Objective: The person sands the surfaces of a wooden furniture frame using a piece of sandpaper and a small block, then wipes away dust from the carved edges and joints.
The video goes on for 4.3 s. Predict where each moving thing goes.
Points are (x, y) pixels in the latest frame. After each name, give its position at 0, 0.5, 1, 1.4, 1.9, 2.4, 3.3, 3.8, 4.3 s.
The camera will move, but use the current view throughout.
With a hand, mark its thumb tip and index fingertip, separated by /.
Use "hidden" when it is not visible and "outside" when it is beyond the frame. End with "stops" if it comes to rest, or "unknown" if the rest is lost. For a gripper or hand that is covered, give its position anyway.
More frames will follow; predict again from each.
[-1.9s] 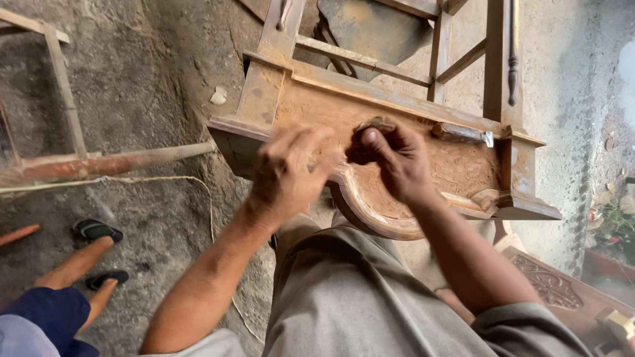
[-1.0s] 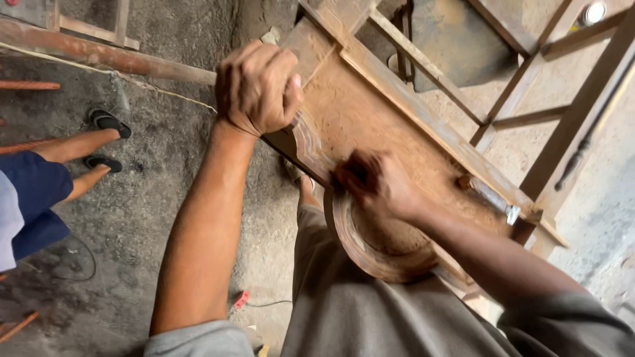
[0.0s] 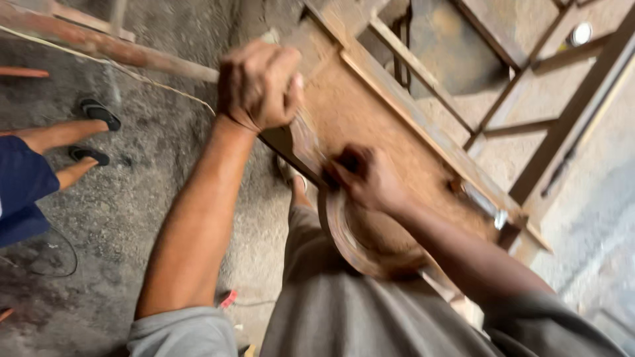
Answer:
folded brown sandpaper: (339, 167) (320, 150) (338, 166) (316, 151) (338, 183) (331, 160) (298, 141) (322, 161) (297, 150)
left hand: (294, 70)/(287, 73) (287, 64)/(282, 54) (280, 62)/(276, 52) (279, 61)/(277, 52) (269, 70)/(266, 60) (274, 63)/(270, 57) (268, 65)/(267, 59) stops
right hand: (326, 160)/(328, 164) (316, 149)/(321, 149) (327, 163)/(330, 166) (320, 152)/(332, 160) (322, 172)/(330, 174) (330, 172)/(341, 171) (298, 146)/(304, 147) (305, 156)/(314, 159) (301, 147)/(312, 149)

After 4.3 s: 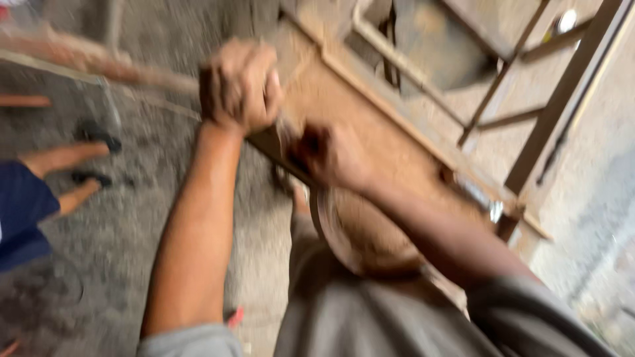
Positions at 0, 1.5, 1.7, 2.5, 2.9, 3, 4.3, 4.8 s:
folded brown sandpaper: (301, 149) (310, 161) (297, 152) (330, 163) (322, 166) (293, 147) (347, 136) (313, 175)
left hand: (276, 67)/(270, 58) (259, 53)/(260, 44) (266, 53)/(263, 42) (263, 56)/(261, 44) (253, 59)/(254, 47) (252, 52)/(250, 44) (245, 33)/(244, 30) (239, 10)/(239, 23)
right hand: (305, 146)/(316, 148) (306, 167)/(293, 153) (296, 155)/(289, 147) (328, 169)/(317, 158) (312, 164)/(309, 160) (296, 156)/(294, 150) (341, 156)/(325, 138) (299, 170)/(301, 150)

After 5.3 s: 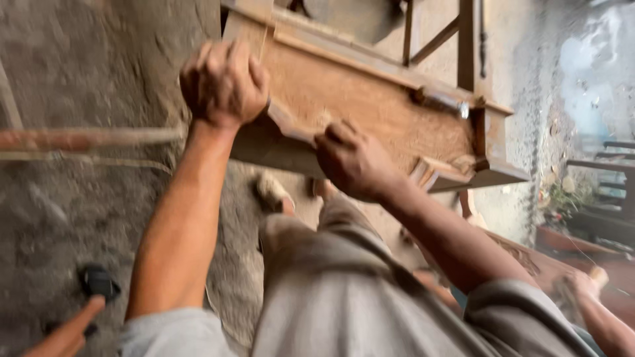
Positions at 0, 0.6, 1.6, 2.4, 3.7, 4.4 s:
folded brown sandpaper: (323, 145) (329, 154) (369, 176) (378, 181) (499, 184) (509, 157)
left hand: (247, 56)/(245, 61) (257, 51)/(257, 63) (259, 49)/(255, 59) (305, 120)/(308, 108) (491, 198)/(487, 185) (499, 156)/(485, 136)
right hand: (328, 166)/(320, 145) (338, 169)/(328, 150) (360, 183)/(353, 168) (380, 172)/(376, 164) (524, 181)/(534, 165) (519, 155)/(511, 135)

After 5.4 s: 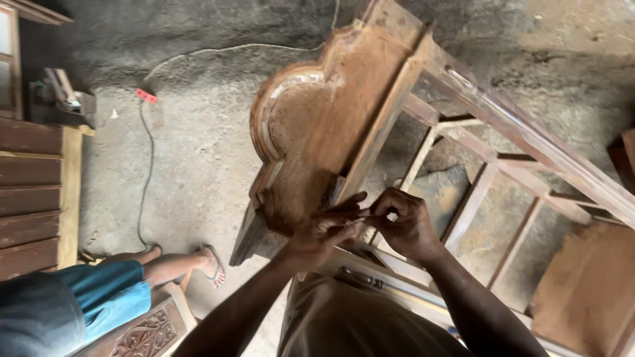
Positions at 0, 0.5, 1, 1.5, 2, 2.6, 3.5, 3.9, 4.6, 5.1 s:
folded brown sandpaper: (357, 216) (333, 145) (322, 68) (308, 105) (307, 80) (322, 70) (310, 102) (301, 111) (317, 110) (289, 63)
small pale sanding block: hidden hidden (427, 89) (430, 86) (432, 86) (435, 80) (435, 85) (426, 89) (433, 91) (441, 90)
left hand: (355, 226)/(367, 216) (336, 158)/(340, 146) (324, 104)/(320, 76) (321, 112)/(329, 81) (328, 100)/(316, 102) (329, 116)/(320, 114) (335, 107)/(331, 83) (329, 101)/(320, 79) (339, 112)/(331, 90) (329, 114)/(322, 100)
right hand: (365, 218)/(379, 218) (392, 128)/(398, 115) (430, 79)/(433, 83) (433, 74)/(434, 79) (433, 81)/(436, 87) (434, 79)/(437, 86) (436, 78)/(438, 82) (430, 84)/(433, 90) (431, 83)/(434, 89) (397, 79)/(401, 77)

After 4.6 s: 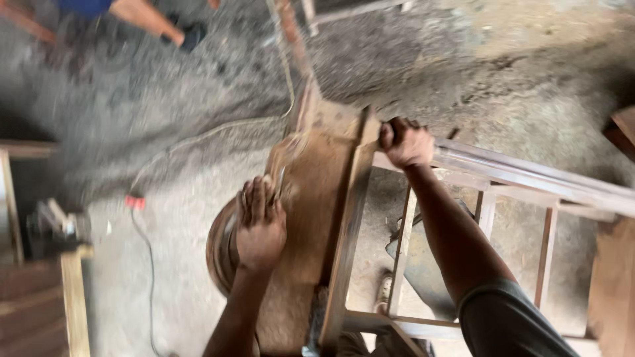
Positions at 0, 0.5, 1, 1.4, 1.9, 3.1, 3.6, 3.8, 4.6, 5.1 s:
folded brown sandpaper: (261, 190) (232, 139) (267, 156) (268, 163) (284, 141) (282, 159) (284, 170) (286, 159) (287, 163) (297, 134)
small pale sanding block: (387, 127) (394, 126) (402, 125) (404, 109) (403, 121) (408, 117) (406, 131) (410, 123) stops
left hand: (284, 186)/(271, 166) (284, 177)/(276, 162) (277, 151)/(271, 146) (290, 177)/(283, 158) (302, 171)/(297, 171) (301, 174)/(293, 155) (306, 168)/(298, 145) (304, 181)/(295, 160) (302, 177)/(299, 152) (315, 174)/(309, 138)
right hand: (383, 121)/(388, 124) (347, 124)/(352, 119) (397, 119)/(403, 118) (398, 115)/(404, 112) (401, 123)/(407, 125) (403, 116)/(409, 116) (407, 121)/(414, 123) (405, 121)/(411, 123) (404, 123)/(409, 122) (406, 126)/(412, 126)

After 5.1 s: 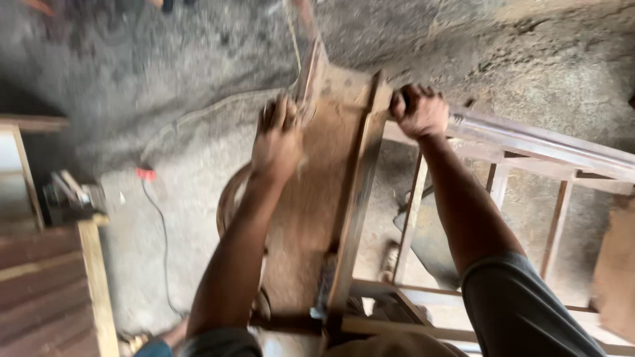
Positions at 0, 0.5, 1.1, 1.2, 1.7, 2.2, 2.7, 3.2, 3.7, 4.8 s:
folded brown sandpaper: (282, 111) (277, 221) (323, 235) (324, 242) (307, 191) (287, 151) (282, 165) (303, 131) (298, 108) (289, 133)
small pale sanding block: (400, 97) (388, 122) hidden hidden hidden hidden hidden hidden hidden hidden
left hand: (302, 151)/(294, 114) (288, 215)/(294, 215) (327, 249)/(333, 249) (331, 258)/(334, 253) (309, 194)/(308, 195) (297, 161)/(289, 176) (296, 163)/(290, 148) (316, 150)/(314, 149) (312, 127)/(310, 120) (305, 128)/(304, 131)
right hand: (397, 101)/(404, 101) (378, 126)/(375, 123) (339, 239)/(336, 238) (341, 242)/(341, 241) (371, 156)/(375, 136) (391, 149)/(392, 96) (392, 132)/(404, 93) (400, 129)/(413, 97) (329, 115)/(344, 99) (390, 108)/(402, 88)

